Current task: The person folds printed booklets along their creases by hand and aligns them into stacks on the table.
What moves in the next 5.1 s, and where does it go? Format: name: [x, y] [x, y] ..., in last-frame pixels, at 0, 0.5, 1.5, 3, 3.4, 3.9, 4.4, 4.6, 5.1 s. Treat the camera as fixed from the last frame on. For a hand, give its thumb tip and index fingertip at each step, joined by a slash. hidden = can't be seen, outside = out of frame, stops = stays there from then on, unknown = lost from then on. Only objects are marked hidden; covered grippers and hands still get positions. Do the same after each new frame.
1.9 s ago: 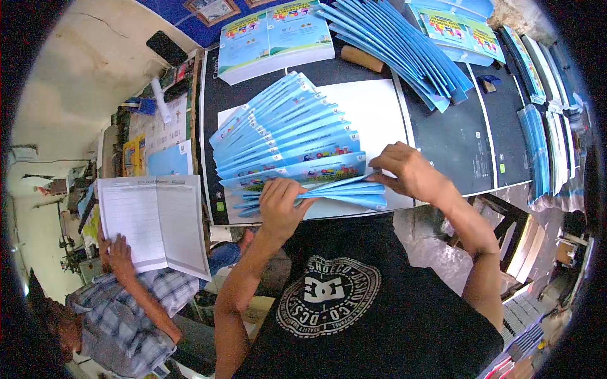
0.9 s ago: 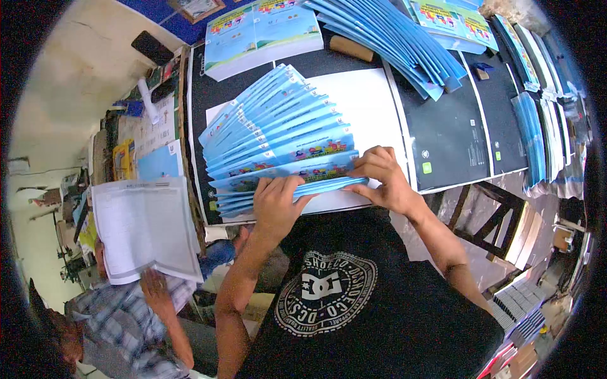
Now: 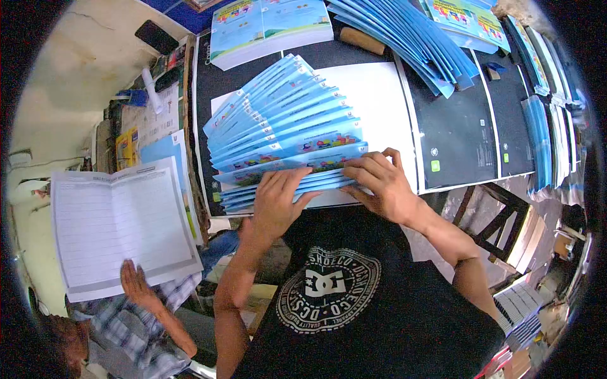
bunch of folded blue booklets: [296, 188] [296, 186] [305, 203] [296, 204] [294, 202] [289, 187] [284, 188] [280, 188] [278, 192]
left hand: [316, 194]/[307, 176] [313, 193]/[304, 184] [311, 208]/[291, 213] [315, 207]/[304, 207] [307, 211]/[298, 208] [295, 193]/[291, 183] [299, 196]/[293, 184] [293, 194]/[286, 183] [294, 198]/[286, 186]
right hand: [350, 194]/[346, 176] [345, 193]/[348, 181] [358, 196]/[360, 186] [325, 178]/[318, 164] [323, 175]/[322, 172] [334, 171]/[325, 164] [305, 181]/[304, 173] [316, 180]/[315, 173] [310, 183]/[308, 179]

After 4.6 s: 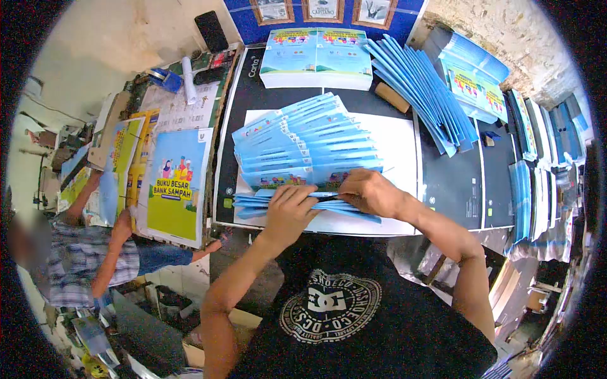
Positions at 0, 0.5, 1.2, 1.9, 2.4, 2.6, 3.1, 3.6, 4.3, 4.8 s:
bunch of folded blue booklets: [308, 204] [306, 207] [310, 206] [316, 206] [325, 219] [327, 224] [334, 231] [331, 224] [319, 223] [317, 204]
left hand: [318, 212]/[314, 201] [318, 216]/[314, 203] [321, 213]/[319, 199] [329, 213]/[329, 205] [334, 229]/[335, 220] [328, 233]/[329, 225] [329, 238]/[331, 230] [324, 231]/[324, 225] [323, 234]/[325, 226] [331, 207]/[330, 201]
right hand: [344, 202]/[344, 196] [338, 204]/[337, 200] [353, 203]/[350, 198] [366, 204]/[364, 199] [383, 215]/[384, 208] [385, 214]/[383, 202] [388, 221]/[387, 212] [382, 208]/[384, 208] [352, 202]/[352, 187] [355, 190]/[352, 185]

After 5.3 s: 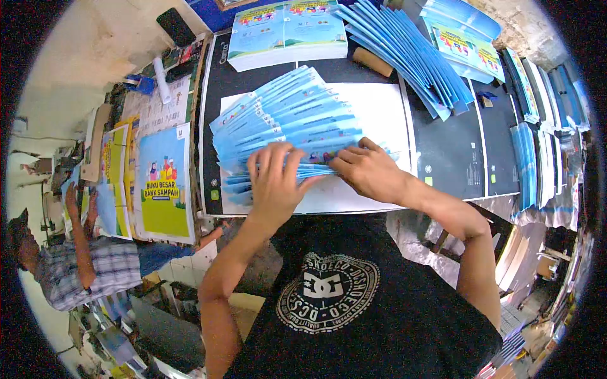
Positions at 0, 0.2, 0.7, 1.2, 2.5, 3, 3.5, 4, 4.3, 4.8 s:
bunch of folded blue booklets: [305, 172] [316, 172] [321, 177] [321, 182] [322, 186] [327, 183] [329, 182] [313, 186] [316, 187] [307, 191]
left hand: [316, 171]/[301, 153] [324, 186]/[315, 165] [322, 175]/[317, 168] [315, 188]/[313, 177] [314, 191]/[313, 183] [314, 187]/[313, 183] [315, 191]/[314, 182] [327, 194]/[328, 174] [343, 179]/[343, 165] [301, 199]/[294, 191]
right hand: [347, 175]/[336, 162] [355, 176]/[348, 164] [353, 178]/[347, 164] [351, 175]/[349, 163] [368, 178]/[365, 171] [395, 164]/[393, 158] [406, 157]/[397, 160] [392, 190]/[368, 148] [378, 195]/[385, 160] [370, 187]/[365, 174]

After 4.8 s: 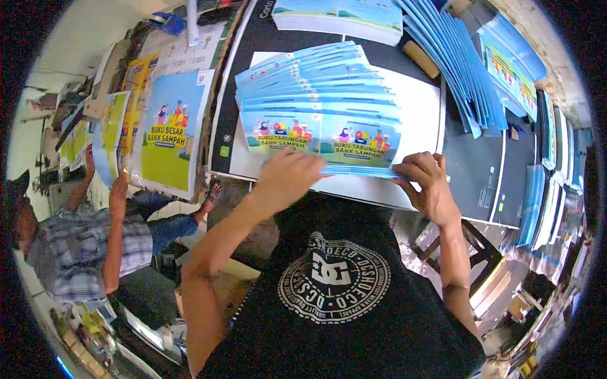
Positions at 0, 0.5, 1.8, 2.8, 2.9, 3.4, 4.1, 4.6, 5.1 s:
bunch of folded blue booklets: [332, 170] [335, 162] [343, 155] [353, 155] [353, 154] [324, 154] [326, 161] [330, 157] [328, 157]
single folded blue booklet: hidden hidden [342, 168] [355, 172] [355, 171] hidden hidden hidden hidden
left hand: [323, 176]/[317, 166] [301, 170]/[293, 155] [334, 175]/[322, 160] [335, 176]/[327, 162] [342, 178]/[334, 162] [336, 173]/[333, 165] [332, 178]/[329, 170] [347, 177]/[342, 170] [341, 180]/[336, 177]
right hand: [398, 182]/[398, 168] [387, 178]/[387, 161] [382, 173]/[384, 157] [386, 178]/[390, 173] [386, 179]/[389, 173] [369, 171]/[367, 166] [360, 182]/[354, 172] [364, 174]/[357, 169] [365, 177]/[353, 168]

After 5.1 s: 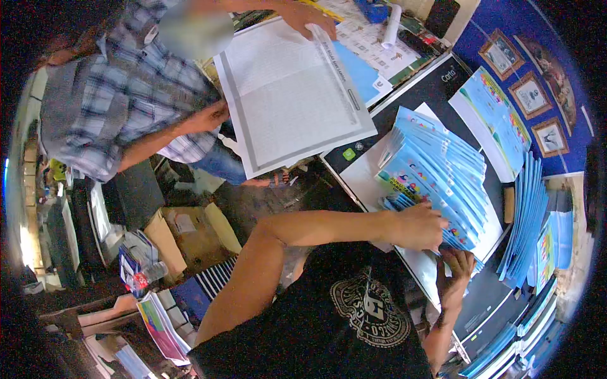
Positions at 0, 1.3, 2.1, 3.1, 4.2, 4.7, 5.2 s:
bunch of folded blue booklets: [432, 230] [433, 234] [435, 241] [435, 242] [434, 243] [428, 247] [439, 246]
left hand: [430, 253]/[425, 248] [354, 294]/[377, 276] [428, 246]/[425, 242] [420, 250]/[419, 248] [409, 242]/[413, 240] [379, 233]/[385, 232] [354, 182]/[353, 176]
right hand: [442, 262]/[444, 252] [436, 255]/[441, 249] [430, 255]/[440, 246] [428, 261]/[437, 253] [439, 260]/[443, 254] [438, 267]/[440, 259] [445, 268]/[447, 262]

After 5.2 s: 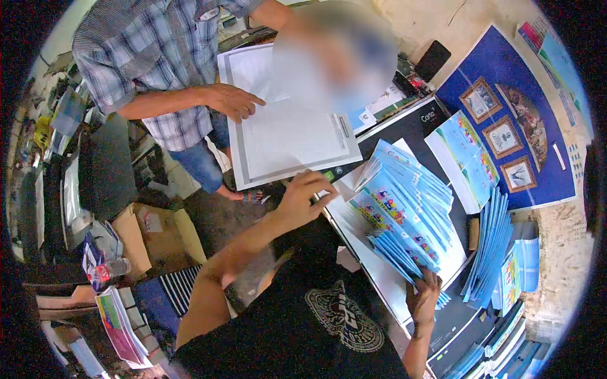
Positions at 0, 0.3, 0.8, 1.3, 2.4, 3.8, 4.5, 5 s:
bunch of folded blue booklets: [406, 264] [400, 258] [403, 260] [408, 259] [414, 254] [396, 255] [384, 249] [385, 245]
left hand: [334, 199]/[334, 193] [390, 274]/[414, 239] [385, 262]/[412, 234] [388, 262]/[415, 231] [398, 247]/[412, 227] [375, 260]/[395, 233] [383, 263]/[393, 243] [381, 257]/[384, 250]
right hand: [411, 285]/[413, 279] [398, 271]/[404, 265] [415, 284]/[418, 278] [411, 279]/[418, 274] [460, 308]/[475, 305] [426, 274]/[431, 266] [405, 261]/[407, 259] [405, 262]/[408, 260]

